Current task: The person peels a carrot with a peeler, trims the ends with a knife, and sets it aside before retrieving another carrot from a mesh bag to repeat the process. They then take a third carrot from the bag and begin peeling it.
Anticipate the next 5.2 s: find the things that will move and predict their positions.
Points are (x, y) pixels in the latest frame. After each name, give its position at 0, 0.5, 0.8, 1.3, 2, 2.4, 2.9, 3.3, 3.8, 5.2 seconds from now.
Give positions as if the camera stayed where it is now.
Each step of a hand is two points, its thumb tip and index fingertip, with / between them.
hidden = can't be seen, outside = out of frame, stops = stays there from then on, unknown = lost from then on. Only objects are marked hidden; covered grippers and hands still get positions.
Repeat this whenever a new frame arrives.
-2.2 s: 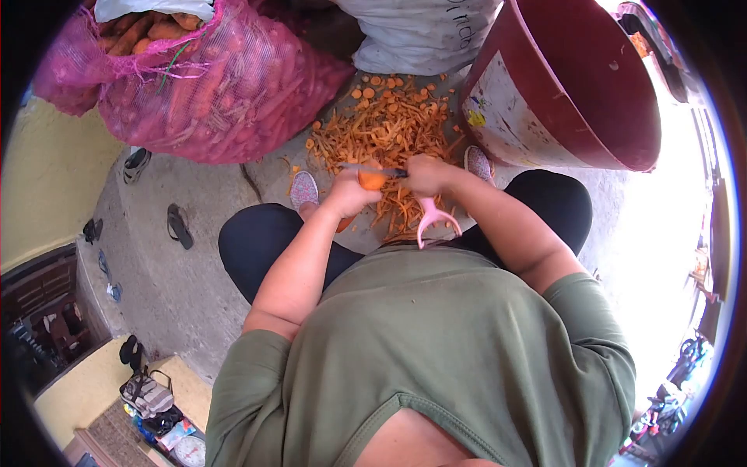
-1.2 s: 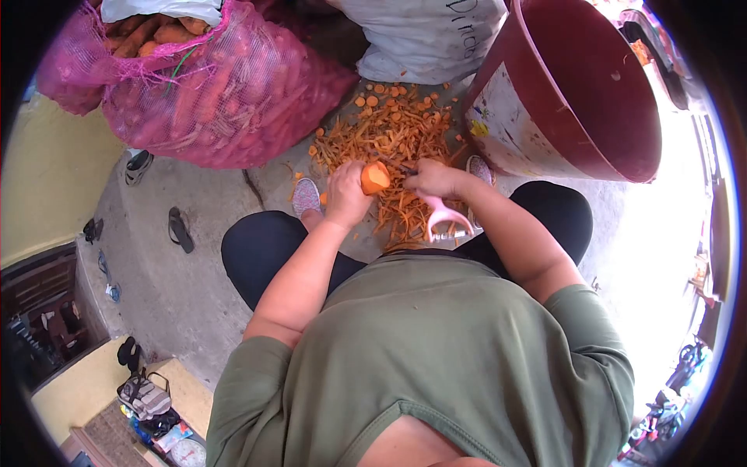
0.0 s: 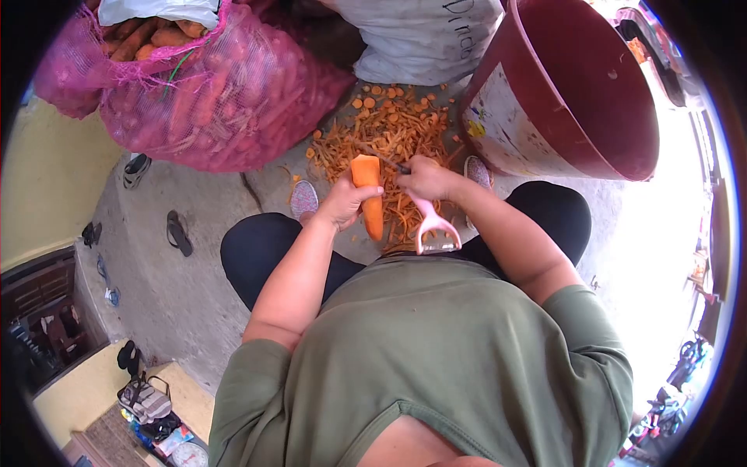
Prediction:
orange carrot: (369, 196) (411, 132) (605, 49) hidden hidden hidden hidden hidden hidden hidden
orange carrot: hidden hidden hidden hidden hidden hidden (173, 31) (344, 168) (361, 201) (370, 223)
pink Y-shaped peeler: (433, 222) (432, 205) (418, 173) (391, 170) (388, 162) (376, 165) (389, 151) (393, 155) (421, 134) (391, 202)
black-handled knife: (393, 165) (422, 137) (438, 121) (412, 121) (397, 134) (379, 128) (400, 117) (391, 106) (429, 89) (373, 151)
left hand: (381, 192)/(376, 170) (414, 107)/(413, 90) (432, 123)/(426, 109) (389, 169)/(390, 167) (296, 61)/(297, 63) (190, 1)/(172, 9) (176, 12)/(175, 18) (320, 144)/(343, 149) (354, 175)/(375, 184) (368, 188)/(384, 195)
right hand: (397, 183)/(408, 186) (424, 178)/(431, 183) (425, 135)/(429, 156) (411, 143)/(411, 151) (390, 141)/(402, 163) (375, 144)/(390, 165) (387, 126)/(396, 147) (384, 126)/(393, 153) (432, 118)/(446, 119) (399, 168)/(404, 162)

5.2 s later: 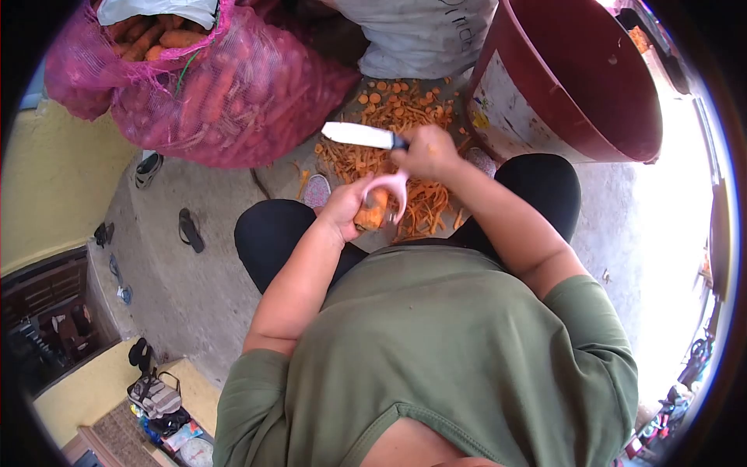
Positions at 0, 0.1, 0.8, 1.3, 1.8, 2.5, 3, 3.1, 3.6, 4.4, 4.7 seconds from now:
pink Y-shaped peeler: (392, 187) (416, 140) (397, 177) (418, 156) (438, 132) (407, 147) (394, 187) (408, 154) (417, 141) (389, 197) (403, 151)
black-handled knife: (373, 138) (411, 97) (384, 127) (410, 109) (458, 105) (403, 97) (375, 138) (398, 107) (412, 91) (363, 153) (394, 100)
left hand: (370, 174)/(386, 181) (371, 180)/(386, 188) (371, 178)/(389, 185) (380, 182)/(397, 193) (385, 179)/(401, 186) (371, 184)/(389, 189) (373, 174)/(393, 182) (377, 180)/(395, 191) (372, 182)/(390, 192) (373, 180)/(389, 186) (371, 180)/(386, 187)
right hand: (399, 153)/(404, 148) (427, 119)/(437, 118) (404, 150)/(413, 142) (427, 134)/(439, 132) (454, 114)/(466, 121) (421, 125)/(432, 126) (399, 149)/(408, 145) (417, 127)/(427, 129) (427, 117)/(434, 116) (392, 161)/(402, 154) (413, 126)/(422, 125)

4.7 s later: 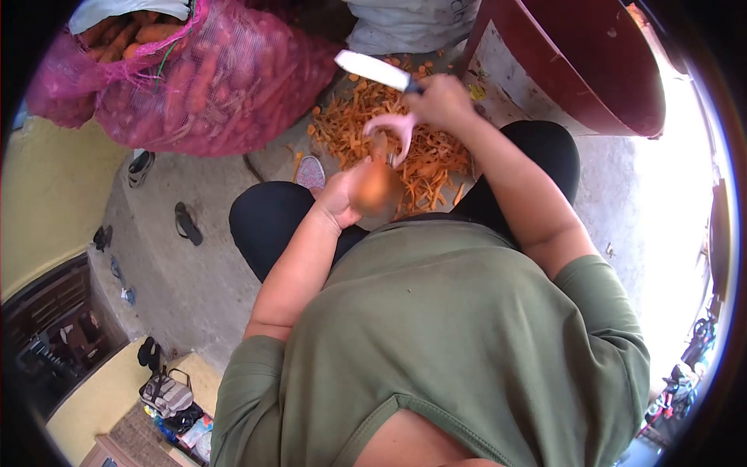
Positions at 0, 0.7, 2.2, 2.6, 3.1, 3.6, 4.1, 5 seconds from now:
pink Y-shaped peeler: (398, 126) (418, 108) (404, 118) (409, 116) (392, 151) (415, 113) (416, 110) (392, 152)
black-handled knife: (385, 74) (415, 61) (395, 66) (401, 67) (370, 101) (410, 65) (411, 64) (371, 103)
right hand: (407, 99)/(417, 98) (428, 86)/(438, 82) (417, 92)/(428, 90) (416, 96)/(426, 92) (400, 119)/(408, 114) (429, 87)/(438, 87) (422, 95)/(431, 91) (403, 115)/(412, 112)

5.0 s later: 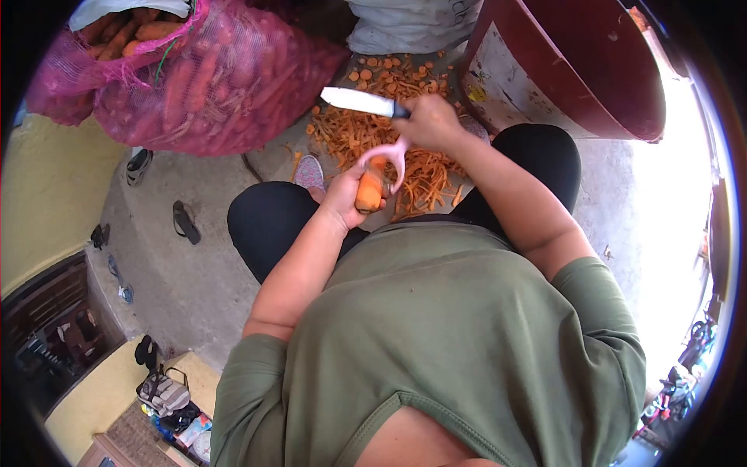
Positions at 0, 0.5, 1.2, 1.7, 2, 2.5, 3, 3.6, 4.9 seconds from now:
orange carrot: (371, 184) (374, 183) (374, 175) (361, 169) (365, 164) (349, 159) (367, 154) (348, 159) (355, 167)
pink Y-shaped peeler: (392, 153) (395, 162) (406, 118) (415, 177) (416, 179) (425, 152) (427, 146) (384, 143) (398, 176)
black-handled knife: (371, 104) (369, 115) (401, 69) (390, 142) (394, 152) (417, 127) (389, 103) (393, 97) (378, 142)
left hand: (365, 157)/(382, 164) (369, 157)/(385, 166) (365, 155)/(378, 169) (373, 177)/(369, 167) (375, 180)/(366, 166) (354, 141)/(361, 146) (361, 164)/(362, 142) (344, 144)/(359, 135) (375, 159)/(371, 152)
right hand: (403, 116)/(412, 114) (397, 131)/(404, 126) (416, 97)/(427, 95) (410, 162)/(414, 157) (418, 179)/(412, 174) (422, 150)/(423, 154) (399, 137)/(399, 153) (392, 121)/(409, 139) (383, 159)/(417, 176)

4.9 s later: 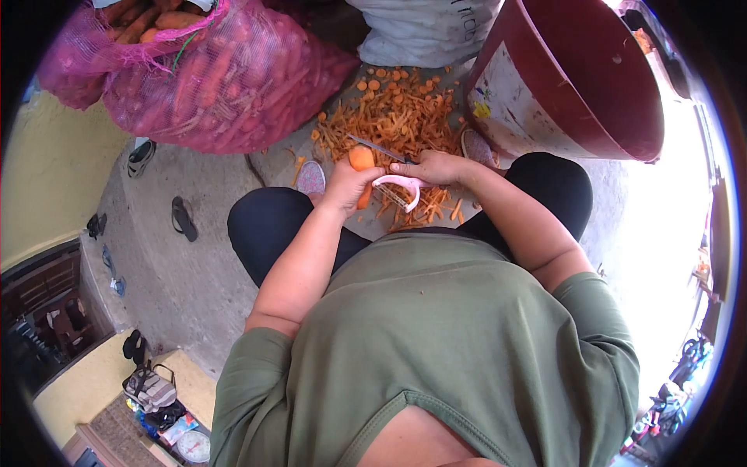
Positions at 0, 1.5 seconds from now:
pink Y-shaped peeler: (404, 186) (399, 161)
black-handled knife: (386, 152) (412, 116)
right hand: (391, 168)/(421, 187) (407, 130)/(417, 151)

